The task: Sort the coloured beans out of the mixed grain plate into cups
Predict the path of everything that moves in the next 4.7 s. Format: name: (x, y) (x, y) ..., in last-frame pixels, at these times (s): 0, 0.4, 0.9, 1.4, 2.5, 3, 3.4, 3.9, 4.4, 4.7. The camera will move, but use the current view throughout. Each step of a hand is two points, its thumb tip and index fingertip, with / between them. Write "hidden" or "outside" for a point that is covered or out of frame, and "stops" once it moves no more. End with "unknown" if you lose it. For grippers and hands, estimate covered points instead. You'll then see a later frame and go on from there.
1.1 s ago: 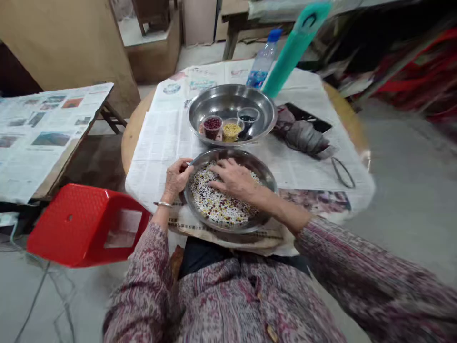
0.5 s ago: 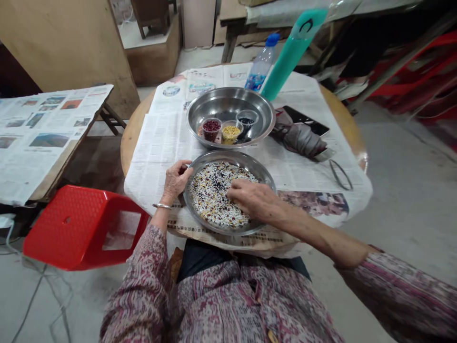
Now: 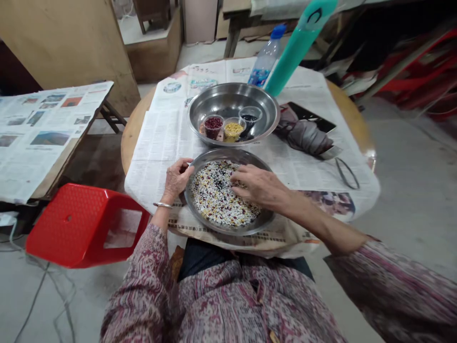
right hand: (233, 187)/(232, 185) (224, 189)/(222, 195) (244, 194)/(241, 200) (224, 191)/(219, 198) (223, 192)/(220, 196) (237, 204)/(233, 210) (245, 181)/(236, 175) (199, 191)/(195, 189) (230, 188)/(227, 188) (218, 198)/(214, 201)

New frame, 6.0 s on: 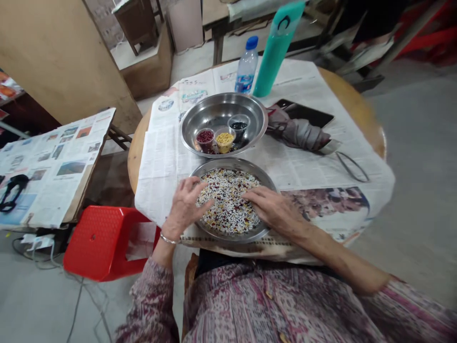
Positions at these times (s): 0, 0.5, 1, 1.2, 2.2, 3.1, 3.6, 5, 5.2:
small red bean: hidden hidden hidden hidden hidden hidden hidden (222, 164) (205, 135)
left hand: (213, 201)/(209, 185) (242, 214)/(249, 211) (235, 198)/(227, 177) (219, 205)/(222, 202) (225, 204)/(219, 185) (221, 196)/(222, 193) (239, 194)/(249, 191) (214, 171)/(224, 165) (204, 137)/(206, 138)
right hand: (254, 201)/(239, 200) (259, 198)/(245, 194) (253, 199)/(245, 195) (257, 199)/(249, 196) (258, 199)/(251, 195) (258, 199)/(252, 192) (262, 198)/(255, 193) (256, 199)/(252, 197) (256, 199)/(252, 197)

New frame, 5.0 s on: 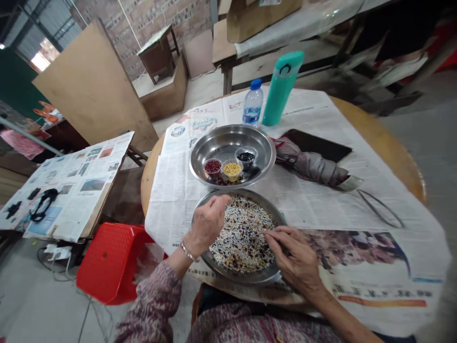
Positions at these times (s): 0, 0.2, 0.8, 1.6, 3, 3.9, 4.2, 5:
small red bean: (230, 198) (213, 166) (217, 164) hidden hidden hidden hidden hidden
left hand: (222, 204)/(232, 199) (213, 168)/(215, 169) (213, 164)/(217, 168) (229, 240)/(236, 244) (244, 228)/(242, 211) (244, 223)/(238, 204) (263, 247)/(263, 245) (232, 235)/(241, 231)
right hand: (267, 237)/(262, 234) (267, 236)/(262, 235) (267, 235)/(262, 235) (268, 235)/(262, 236) (267, 240)/(260, 237) (274, 236)/(266, 228) (278, 237)/(266, 228) (273, 236)/(264, 229)

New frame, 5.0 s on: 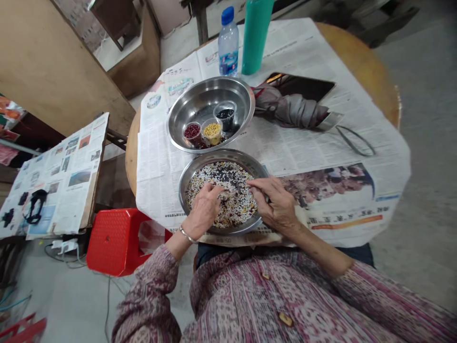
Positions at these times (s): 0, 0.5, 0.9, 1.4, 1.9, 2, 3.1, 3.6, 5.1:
left hand: (218, 198)/(225, 192) (248, 210)/(253, 191) (218, 172)/(220, 169) (224, 200)/(234, 193) (222, 216)/(209, 193) (223, 220)/(213, 199) (239, 208)/(246, 203) (223, 185)/(227, 178) (217, 204)/(226, 204)

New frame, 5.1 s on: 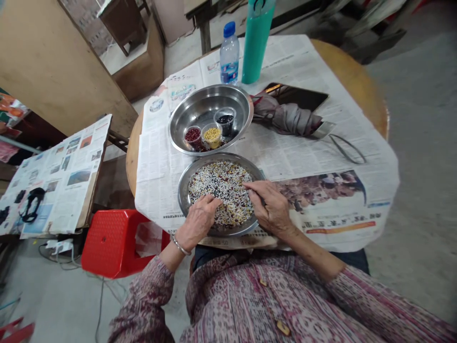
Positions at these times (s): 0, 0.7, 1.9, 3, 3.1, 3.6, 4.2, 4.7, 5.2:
left hand: (215, 206)/(223, 206) (205, 188)/(216, 185) (191, 204)/(195, 209) (190, 203)/(194, 203) (190, 203)/(193, 202) (188, 204)/(197, 206) (189, 204)/(197, 207) (192, 206)/(195, 205) (195, 207)/(199, 205)
right hand: (250, 193)/(239, 185) (252, 193)/(241, 184) (232, 205)/(223, 206) (278, 169)/(278, 173) (265, 167)/(266, 170) (290, 195)/(287, 193) (283, 192)/(278, 194) (247, 193)/(241, 194) (219, 193)/(219, 198)

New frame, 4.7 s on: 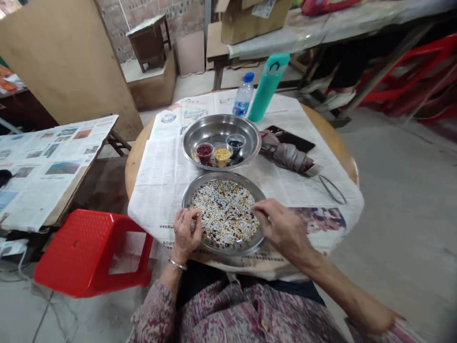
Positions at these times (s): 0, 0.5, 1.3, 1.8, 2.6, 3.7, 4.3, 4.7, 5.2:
small yellow bean: hidden (225, 206) (219, 154) hidden hidden hidden hidden hidden hidden
right hand: (256, 211)/(249, 211) (227, 207)/(225, 213) (222, 151)/(221, 152) (224, 212)/(221, 214) (239, 197)/(231, 195) (225, 226)/(220, 215) (209, 224)/(207, 224) (220, 214)/(217, 216) (210, 229)/(207, 231)

